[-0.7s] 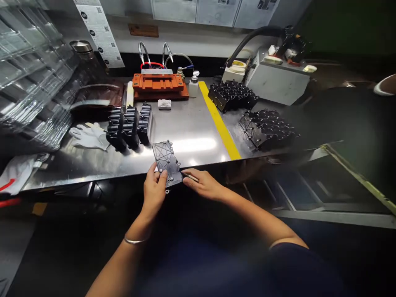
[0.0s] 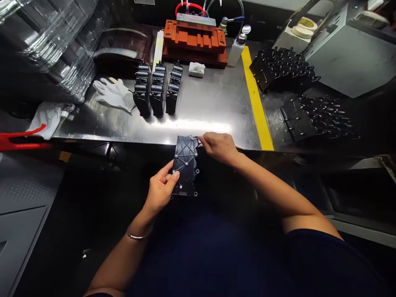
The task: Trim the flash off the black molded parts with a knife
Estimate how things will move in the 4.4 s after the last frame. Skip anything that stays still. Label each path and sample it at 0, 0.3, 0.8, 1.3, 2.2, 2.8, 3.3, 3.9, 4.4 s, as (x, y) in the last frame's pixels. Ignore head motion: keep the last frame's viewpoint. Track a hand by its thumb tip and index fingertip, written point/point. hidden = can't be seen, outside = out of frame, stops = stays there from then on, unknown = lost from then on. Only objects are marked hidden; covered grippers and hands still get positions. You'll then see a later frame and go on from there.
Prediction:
black molded plastic part: (186, 166) (185, 165) (186, 165) (185, 163) (185, 163) (182, 194) (155, 177) (162, 184) (162, 188)
slim metal trimming knife: (203, 141) (221, 138) (222, 150) (222, 150) (221, 160) (212, 170) (204, 169) (178, 192) (181, 181)
left hand: (180, 172)/(177, 160) (180, 172)/(177, 159) (179, 171)/(177, 159) (179, 170)/(176, 158) (181, 170)/(177, 158) (154, 191)/(160, 178) (167, 184)/(162, 180) (164, 187)/(156, 176) (157, 184)/(154, 179)
right hand: (199, 138)/(205, 144) (197, 136)/(205, 143) (200, 151)/(209, 158) (199, 151)/(209, 156) (200, 154)/(208, 163) (200, 180)/(201, 176) (199, 158)/(196, 162) (174, 193)/(169, 195) (177, 182)/(173, 183)

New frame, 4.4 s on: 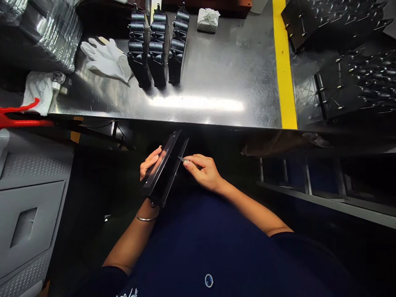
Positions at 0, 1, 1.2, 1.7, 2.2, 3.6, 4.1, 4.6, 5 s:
black molded plastic part: (167, 168) (150, 147) (130, 152) (112, 161) hidden (171, 183) (164, 191) (179, 185) (182, 177)
slim metal trimming knife: (187, 162) (188, 156) (184, 157) (197, 152) (190, 164) (210, 140) (220, 151) (206, 137) (201, 146)
left hand: (162, 163)/(159, 159) (161, 147)/(154, 139) (161, 148)/(132, 144) (148, 153)/(118, 144) unknown
right hand: (183, 163)/(179, 163) (176, 158)/(181, 145) (184, 157)/(183, 157) (195, 155)/(193, 156) (184, 167)/(180, 163) (202, 141)/(199, 138) (209, 162)/(204, 160) (204, 136)/(199, 141) (200, 148)/(194, 150)

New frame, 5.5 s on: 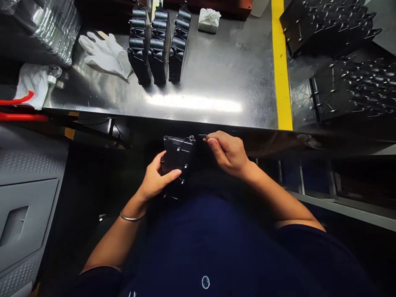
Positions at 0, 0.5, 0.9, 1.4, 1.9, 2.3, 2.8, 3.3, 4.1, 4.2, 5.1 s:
black molded plastic part: (177, 163) (182, 167) (184, 167) (184, 169) (190, 180) (183, 176) (183, 174) (189, 170) (172, 161) (172, 162) (173, 172)
slim metal trimming knife: (208, 137) (223, 157) (225, 157) (226, 158) (215, 171) (209, 166) (218, 158) (205, 164) (202, 148) (200, 151) (201, 161)
left hand: (181, 171)/(173, 153) (180, 181)/(170, 162) (182, 181)/(174, 162) (177, 175)/(176, 160) (175, 182)/(183, 173) (174, 182)/(177, 171) (177, 176)/(182, 166) (183, 180)/(186, 161) (168, 163)/(170, 157) (169, 163)/(171, 158) (171, 180)/(176, 172)
right hand: (208, 142)/(202, 144) (199, 176)/(215, 165) (199, 177)/(216, 166) (213, 160)/(217, 166) (212, 175)/(226, 179) (203, 193)/(209, 169) (199, 183)/(212, 167) (193, 176)/(195, 165) (199, 151)/(192, 148) (197, 152)/(193, 153) (202, 160)/(201, 170)

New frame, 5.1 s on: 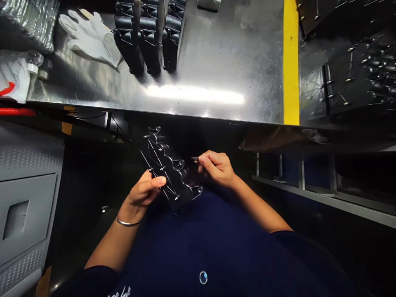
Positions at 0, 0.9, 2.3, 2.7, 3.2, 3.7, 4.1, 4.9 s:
black molded plastic part: (169, 172) (167, 167) (169, 162) (169, 166) (166, 162) (170, 164) (176, 169) (164, 155)
slim metal trimming knife: (199, 159) (201, 174) (211, 151) (206, 168) (202, 163) (213, 152) (218, 155) (196, 150)
left hand: (166, 181)/(172, 171) (167, 172)/(169, 167) (173, 162)/(169, 162) (172, 177)/(177, 166) (169, 169)/(175, 157) (165, 167)/(167, 160) (168, 170)/(170, 165) (166, 160)/(162, 161)
right hand: (199, 159)/(198, 168) (190, 190)/(203, 179) (199, 148)/(200, 154) (200, 177)/(200, 171) (188, 182)/(200, 169) (199, 156)/(203, 159) (202, 166)/(213, 169) (194, 152)/(188, 156)

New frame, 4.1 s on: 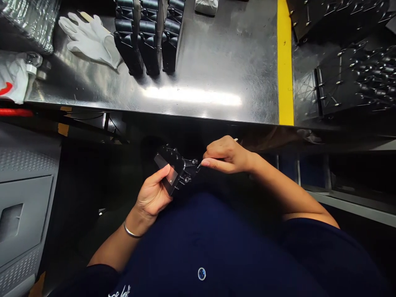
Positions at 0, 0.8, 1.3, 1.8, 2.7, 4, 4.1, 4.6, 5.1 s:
black molded plastic part: (175, 168) (164, 154) (173, 159) (166, 159) (164, 158) (136, 154) (136, 154) (144, 155) (147, 155)
slim metal trimming knife: (217, 153) (195, 149) (196, 147) (198, 156) (200, 154) (194, 163) (194, 164) (201, 147) (211, 161)
left hand: (168, 169)/(169, 163) (165, 159)/(161, 160) (168, 159)/(166, 157) (166, 160)/(163, 162) (169, 159)/(164, 163) (167, 167)/(169, 167) (167, 167)/(167, 170) (168, 163)/(169, 165) (173, 163)/(174, 164)
right hand: (201, 164)/(212, 168) (193, 150)/(187, 155) (195, 149)/(190, 156) (196, 159)/(192, 162) (202, 156)/(196, 159) (191, 164)/(192, 173) (191, 165)/(192, 175) (197, 148)/(197, 144) (193, 158)/(193, 161)

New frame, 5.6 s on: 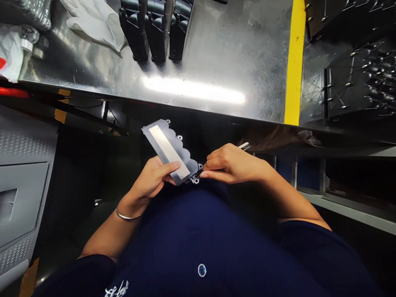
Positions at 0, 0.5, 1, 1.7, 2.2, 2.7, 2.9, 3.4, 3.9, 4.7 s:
black molded plastic part: (170, 152) (171, 153) (170, 153) (180, 158) (177, 158) (181, 178) (181, 179) (183, 179) (184, 177) (187, 173)
slim metal trimming knife: (226, 157) (223, 157) (220, 156) (211, 168) (202, 137) (195, 167) (196, 168) (199, 155) (195, 163) (199, 160)
left hand: (184, 163)/(182, 165) (182, 160)/(176, 163) (183, 161)/(177, 164) (168, 146)/(171, 158) (166, 149)/(168, 155) (179, 160)/(178, 169) (180, 161)/(178, 170) (181, 163)/(178, 171) (179, 162)/(178, 169) (182, 157)/(179, 167)
right hand: (202, 178)/(208, 178) (198, 170)/(205, 170) (198, 172)/(207, 171) (187, 175)/(182, 151) (201, 140)/(194, 145) (197, 168)/(183, 158) (197, 171)/(183, 160) (199, 155)/(190, 156) (193, 162)/(194, 170) (197, 158)/(197, 167)

